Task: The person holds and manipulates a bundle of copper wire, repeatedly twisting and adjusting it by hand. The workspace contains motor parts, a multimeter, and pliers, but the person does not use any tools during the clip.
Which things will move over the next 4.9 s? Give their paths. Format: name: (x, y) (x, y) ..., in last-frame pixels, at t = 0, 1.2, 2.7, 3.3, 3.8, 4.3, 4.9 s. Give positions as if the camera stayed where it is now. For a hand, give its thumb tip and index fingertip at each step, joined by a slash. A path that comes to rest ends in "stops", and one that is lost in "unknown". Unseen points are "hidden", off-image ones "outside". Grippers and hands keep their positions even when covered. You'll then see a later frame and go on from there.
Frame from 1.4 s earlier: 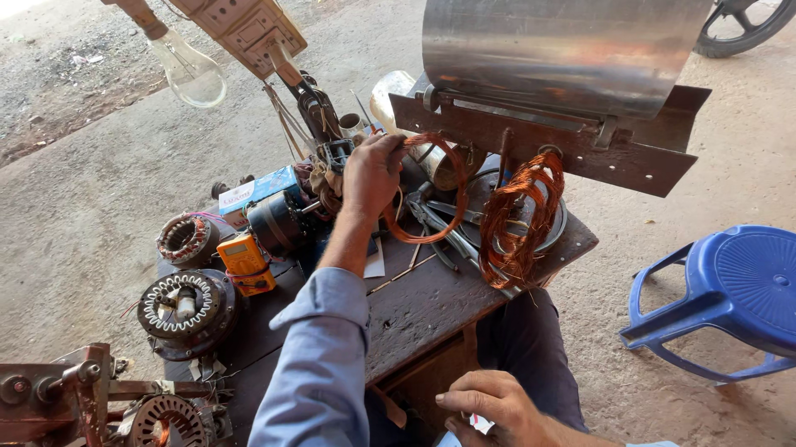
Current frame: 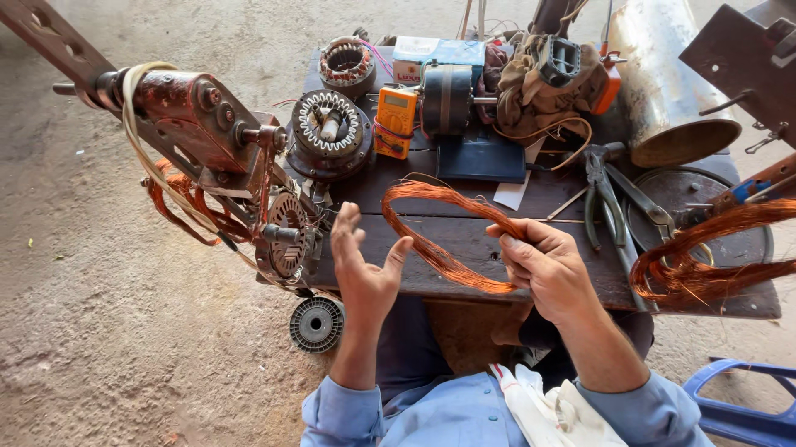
copper wire coil: (453, 236) (439, 271) (464, 219) (466, 222) (463, 235) (448, 234) (449, 234)
left hand: (408, 239)/(347, 204) (366, 241)/(377, 238) (457, 265)/(458, 259) (461, 280)/(461, 269) (461, 286)/(456, 276) (458, 288)/(450, 263) (460, 291)/(456, 264)
right hand: (507, 240)/(491, 233) (503, 269)/(496, 259) (475, 234)/(470, 237) (482, 235)/(476, 239) (481, 259)/(475, 263) (489, 250)/(474, 255) (478, 264)/(471, 271)

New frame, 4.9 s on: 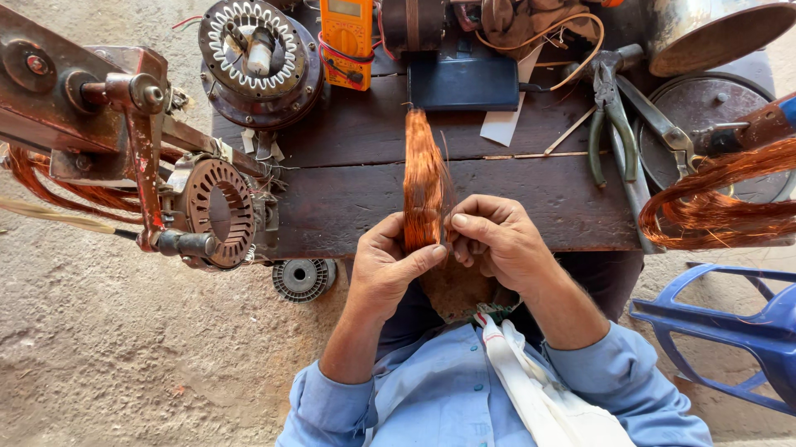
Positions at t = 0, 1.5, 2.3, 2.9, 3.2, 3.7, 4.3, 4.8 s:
copper wire coil: (424, 181) (414, 184) (407, 188) stops
left hand: (441, 250)/(435, 217) (429, 255)/(426, 233) (415, 245)/(416, 235) stops
right hand: (460, 215)/(453, 222) (463, 193)/(457, 204) (463, 205)/(450, 205) (453, 205)/(442, 207) (452, 199)/(446, 205) (452, 198)/(445, 204) (450, 201)/(441, 208) (443, 192)/(436, 205)

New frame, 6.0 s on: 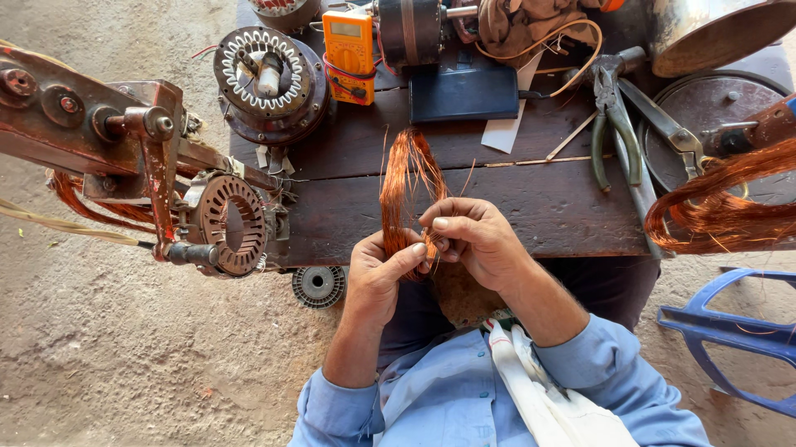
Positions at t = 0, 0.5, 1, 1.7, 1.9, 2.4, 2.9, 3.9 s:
copper wire coil: (412, 196) (413, 195) (413, 194) (424, 193) stops
left hand: (418, 248)/(421, 245) (414, 243)/(418, 242) (420, 245)/(423, 241) (409, 240)/(428, 247) (411, 242)/(428, 251) (411, 240)/(417, 235) (412, 233)/(419, 230) (408, 231)/(412, 228)
right hand: (439, 220)/(431, 222) (443, 216)/(438, 220) (445, 218)/(440, 220) (444, 197)/(422, 198) (438, 186)/(424, 198) (476, 178)/(465, 196) (466, 191)/(449, 198) (467, 197)/(464, 205)

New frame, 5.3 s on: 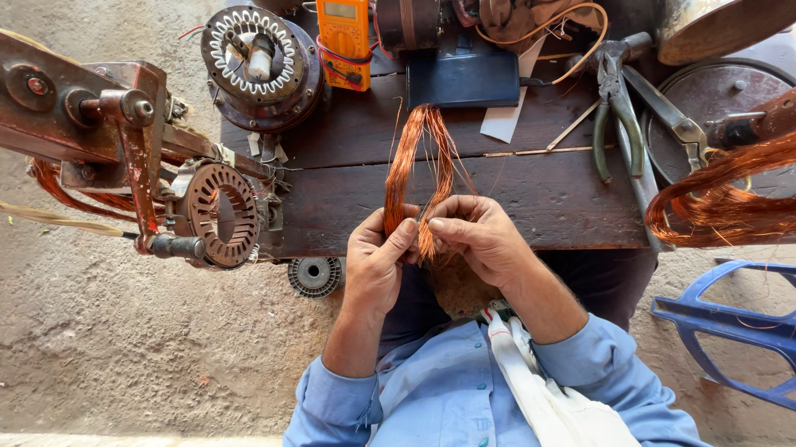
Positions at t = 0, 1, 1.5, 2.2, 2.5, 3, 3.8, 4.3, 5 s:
left hand: (408, 222)/(414, 212) (406, 235)/(407, 209) (406, 234)/(405, 208) (408, 238)/(407, 210) (414, 228)/(418, 217) (419, 230)/(422, 224) (414, 228)/(416, 224) (419, 231)/(422, 223) (423, 232)/(427, 221)
right hand: (438, 221)/(434, 217) (436, 237)/(427, 224) (433, 242)/(432, 237) (436, 230)/(428, 220) (469, 209)/(460, 202) (445, 218)/(446, 217) (443, 212)/(442, 214) (442, 206)/(434, 208) (448, 200)/(443, 203)

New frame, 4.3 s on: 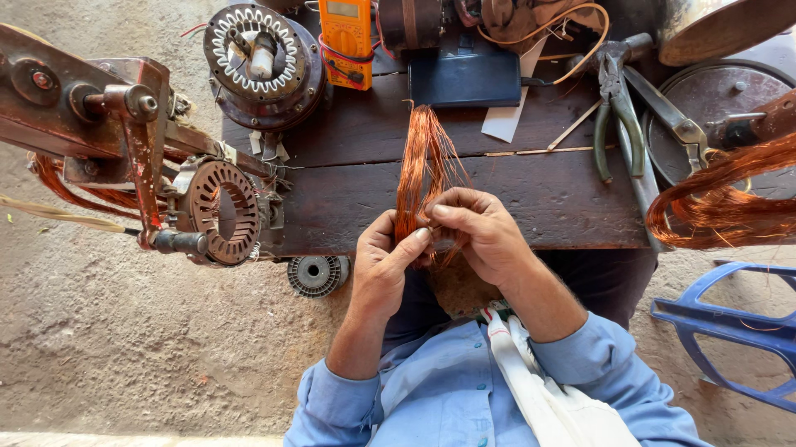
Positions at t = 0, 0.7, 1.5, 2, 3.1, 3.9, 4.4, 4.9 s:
copper wire coil: (425, 180) (429, 178) (441, 178) (435, 178) stops
left hand: (420, 230)/(423, 223) (424, 232)/(427, 221) (420, 228)/(424, 216) (410, 221)/(412, 212) (408, 218)/(408, 211) (411, 219)/(411, 210) (417, 218)/(417, 209) (410, 217)/(410, 209)
right hand: (443, 206)/(435, 208) (449, 200)/(443, 203) (452, 206)/(444, 210) (453, 213)/(451, 212) (452, 229)/(454, 221) (477, 213)/(473, 213) (435, 226)/(434, 220) (467, 212)/(461, 204)

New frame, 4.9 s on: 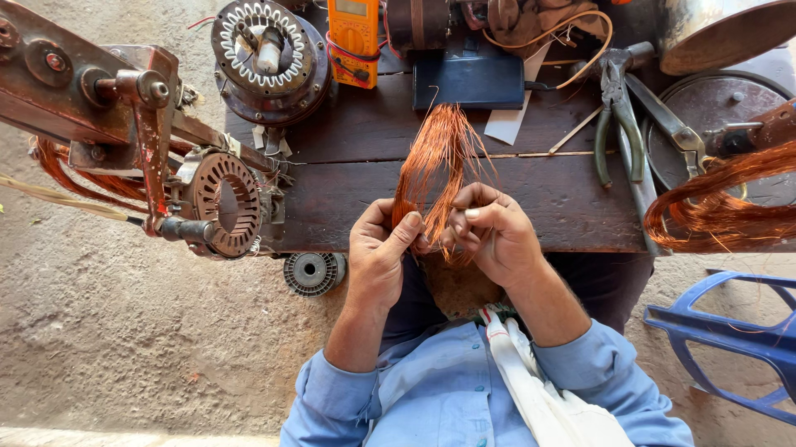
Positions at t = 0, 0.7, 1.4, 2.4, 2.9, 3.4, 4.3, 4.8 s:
copper wire coil: (438, 179) (441, 179) (444, 180) (449, 188) (449, 190) (451, 188) (456, 190) (459, 192)
left hand: (412, 216)/(412, 207) (412, 216)/(411, 206) (414, 218)/(413, 206) (429, 230)/(426, 216) (420, 224)/(417, 210) (422, 227)/(418, 211) (423, 228)/(418, 204) (435, 237)/(435, 212)
right hand: (469, 212)/(463, 204) (483, 198)/(479, 199) (492, 189)/(486, 196) (466, 185)/(459, 186) (479, 183)/(472, 187) (484, 195)/(483, 200) (479, 214)/(469, 206) (463, 209)/(461, 208)

